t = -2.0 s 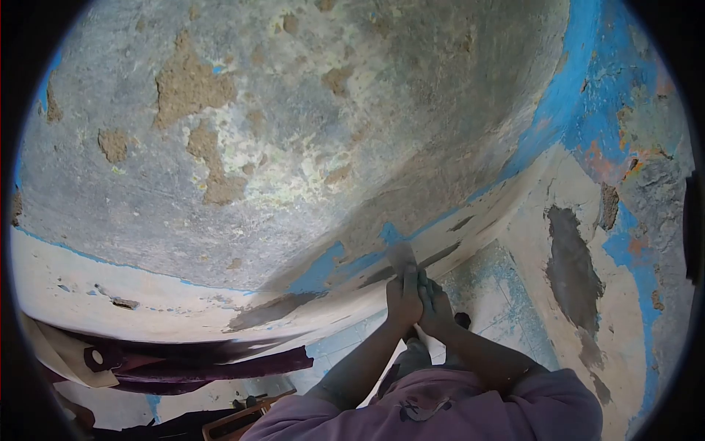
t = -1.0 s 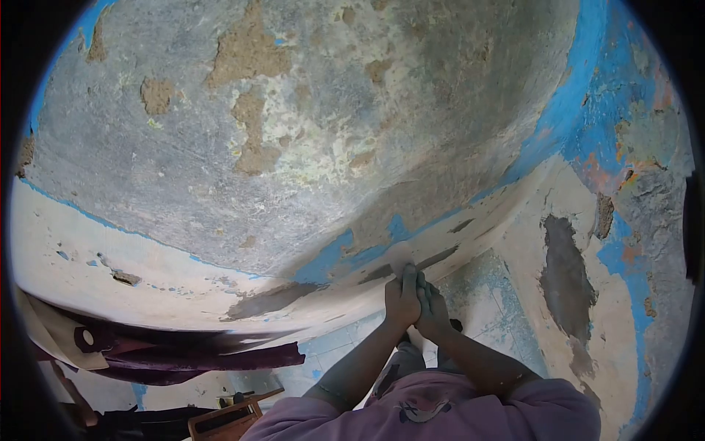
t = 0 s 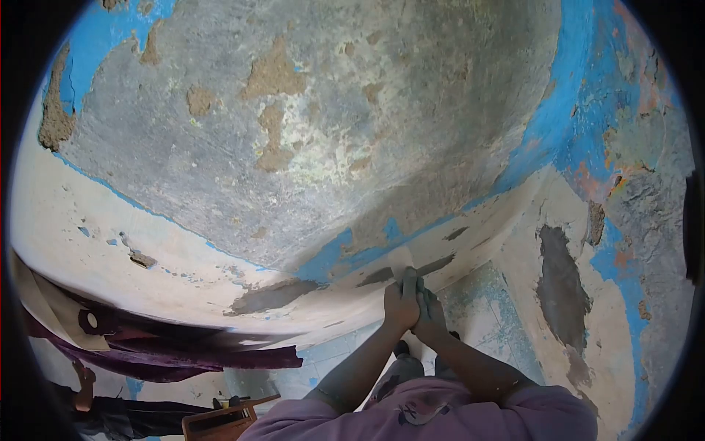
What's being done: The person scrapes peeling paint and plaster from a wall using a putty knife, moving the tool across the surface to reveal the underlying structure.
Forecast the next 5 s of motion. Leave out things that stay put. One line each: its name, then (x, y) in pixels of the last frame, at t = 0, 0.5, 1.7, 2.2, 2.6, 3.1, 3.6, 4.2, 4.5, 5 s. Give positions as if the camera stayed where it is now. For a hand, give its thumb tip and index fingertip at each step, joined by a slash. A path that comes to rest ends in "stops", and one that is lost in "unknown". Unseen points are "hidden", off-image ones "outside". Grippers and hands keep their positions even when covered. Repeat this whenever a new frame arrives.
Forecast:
putty knife with metal blade: (403, 266) (412, 252) (407, 261) (407, 262) (406, 258) (407, 274) (409, 262) (415, 240) (417, 247) (415, 255)
left hand: (413, 271)/(422, 288) (422, 255)/(432, 273) (417, 265)/(420, 285) (419, 267)/(422, 283) (417, 264)/(419, 279) (417, 277)/(420, 295) (423, 267)/(426, 285) (427, 258)/(428, 269) (425, 250)/(430, 268) (426, 258)/(433, 276)
right hand: (418, 293)/(408, 293) (428, 280)/(420, 279) (417, 292)/(415, 282) (421, 297)/(419, 293) (415, 289)/(413, 281) (419, 296)/(416, 290) (422, 291)/(417, 288) (425, 279)/(421, 273) (428, 276)/(425, 267) (428, 285)/(427, 280)

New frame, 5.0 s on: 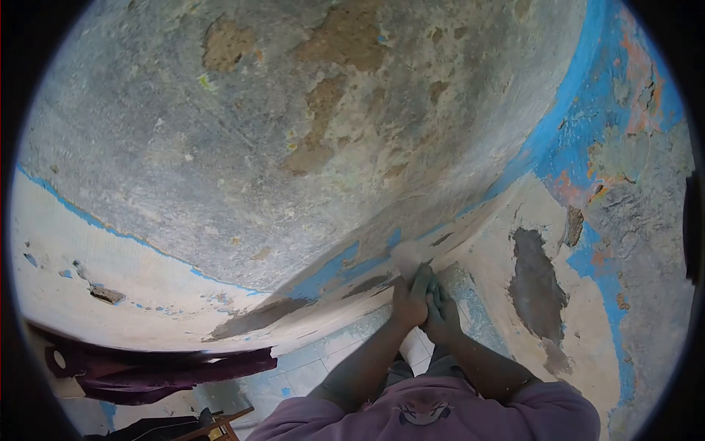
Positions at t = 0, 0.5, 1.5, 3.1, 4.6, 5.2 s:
left hand: (426, 267)/(433, 285) (420, 276)/(427, 292) (412, 271)/(416, 286) (417, 267)/(418, 288) (420, 286)/(422, 289) (417, 280)/(416, 284)
right hand: (426, 294)/(421, 288) (425, 291)/(417, 293) (411, 297)/(405, 293) (411, 299)/(408, 299) (413, 308)/(407, 302) (414, 301)/(408, 295)

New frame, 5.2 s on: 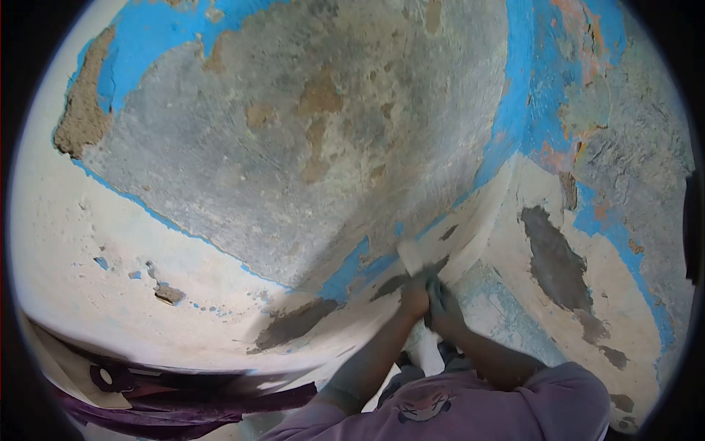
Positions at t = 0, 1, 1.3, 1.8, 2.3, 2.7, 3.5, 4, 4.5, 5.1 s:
putty knife with metal blade: (414, 265) (410, 264) (408, 261) (411, 275) (409, 267) (412, 272) (418, 269) (412, 236) (413, 261) (407, 258)
left hand: (429, 268)/(430, 273) (427, 265)/(430, 280) (427, 269)/(430, 281) (426, 272)/(430, 285) (425, 278)/(428, 281) (427, 271)/(431, 286) (432, 273)/(430, 277) (431, 252)/(435, 256) (426, 260)/(432, 274) (422, 259)/(425, 279)
right hand: (430, 286)/(425, 283) (427, 290)/(424, 287) (427, 289)/(423, 286) (427, 295)/(423, 287) (428, 294)/(424, 287) (429, 290)/(424, 284) (433, 287)/(430, 281) (429, 267)/(425, 264) (428, 282)/(427, 280) (422, 286)/(419, 278)

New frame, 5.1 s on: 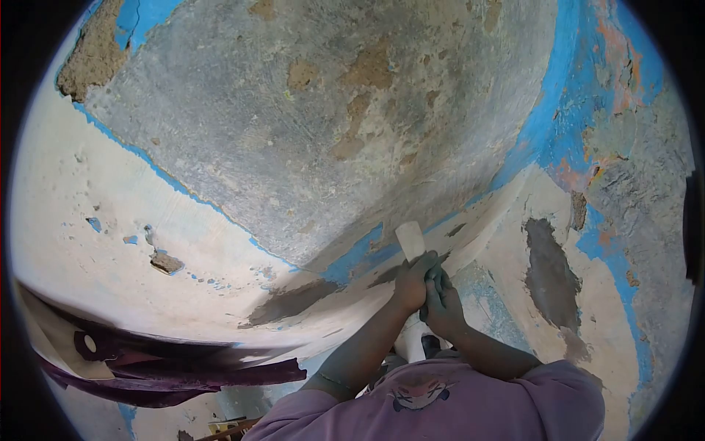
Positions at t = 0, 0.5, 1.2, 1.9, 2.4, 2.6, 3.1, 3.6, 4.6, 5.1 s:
putty knife with metal blade: (415, 250) (410, 249) (400, 245) (416, 292) (402, 293) (393, 277) (395, 265) (397, 277) (402, 266) (393, 245)
left hand: (431, 254)/(431, 274) (426, 251)/(426, 274) (417, 250)/(421, 272) (428, 297)/(433, 297) (413, 302)/(418, 308) (403, 281)/(408, 297) (400, 274)/(406, 289) (402, 285)/(408, 285) (409, 269)/(413, 284) (402, 254)/(408, 271)
right hand: (427, 281)/(424, 272) (424, 283)/(421, 276) (418, 282)/(415, 270) (432, 308)/(421, 321) (411, 309)/(404, 302) (402, 302)/(400, 290) (399, 294)/(400, 279) (401, 300)/(400, 286) (409, 290)/(412, 278) (403, 279)/(411, 261)

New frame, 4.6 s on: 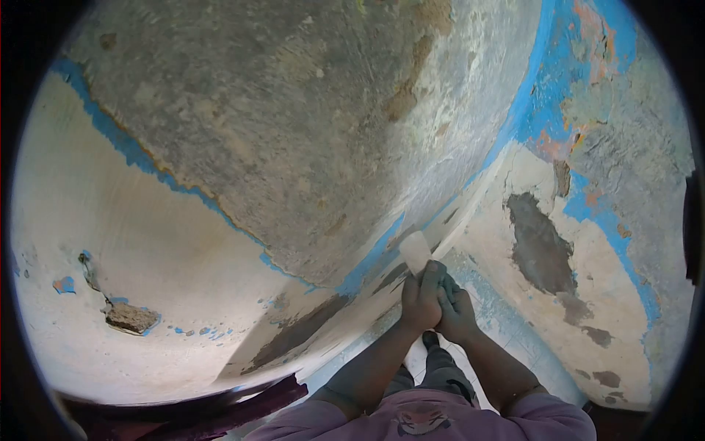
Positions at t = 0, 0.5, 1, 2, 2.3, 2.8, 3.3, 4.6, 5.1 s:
putty knife with metal blade: (420, 261) (413, 238) (428, 262) (425, 261) (418, 262) (406, 262) (405, 272) (430, 276) (453, 231)
left hand: (429, 263)/(436, 278) (430, 245)/(437, 264) (439, 258)/(446, 278) (441, 256)/(450, 275) (434, 263)/(442, 280) (423, 268)/(432, 286) (420, 276)/(429, 293) (445, 275)/(462, 281) (464, 232)/(492, 228)
right hand: (436, 285)/(430, 272) (434, 274)/(430, 253) (442, 283)/(435, 277) (447, 281)/(441, 274) (439, 289)/(435, 284) (425, 292)/(421, 281) (424, 300)/(419, 281) (462, 301)/(457, 293) (493, 250)/(491, 240)

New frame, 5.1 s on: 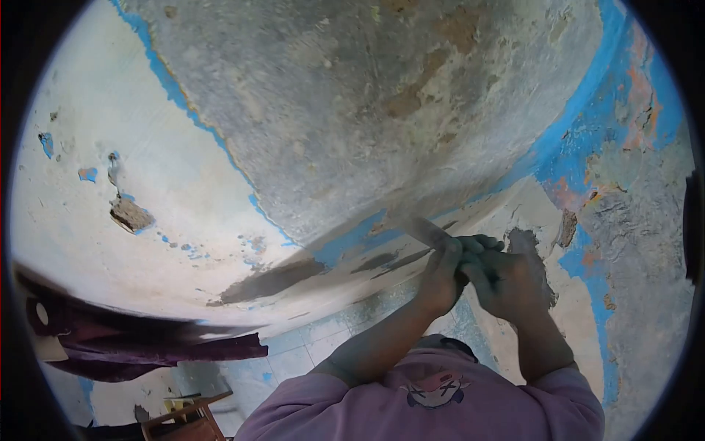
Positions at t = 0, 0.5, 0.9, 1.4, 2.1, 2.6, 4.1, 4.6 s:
putty knife with metal blade: (435, 236) (403, 230) (418, 268) (337, 305) (344, 297) (349, 292) (339, 278) (336, 278)
left hand: (444, 240)/(473, 246) (419, 228)/(451, 223) (430, 271)/(453, 264) (335, 304)/(353, 324) (343, 311)/(363, 315) (352, 314)/(371, 324) (343, 311)/(362, 323) (339, 312)/(359, 321)
right hand: (466, 266)/(468, 257) (438, 256)/(439, 238) (448, 294)/(427, 294) (373, 316)/(372, 302) (340, 278)/(337, 284) (342, 273)/(339, 286) (327, 267)/(327, 283) (328, 270)/(328, 288)

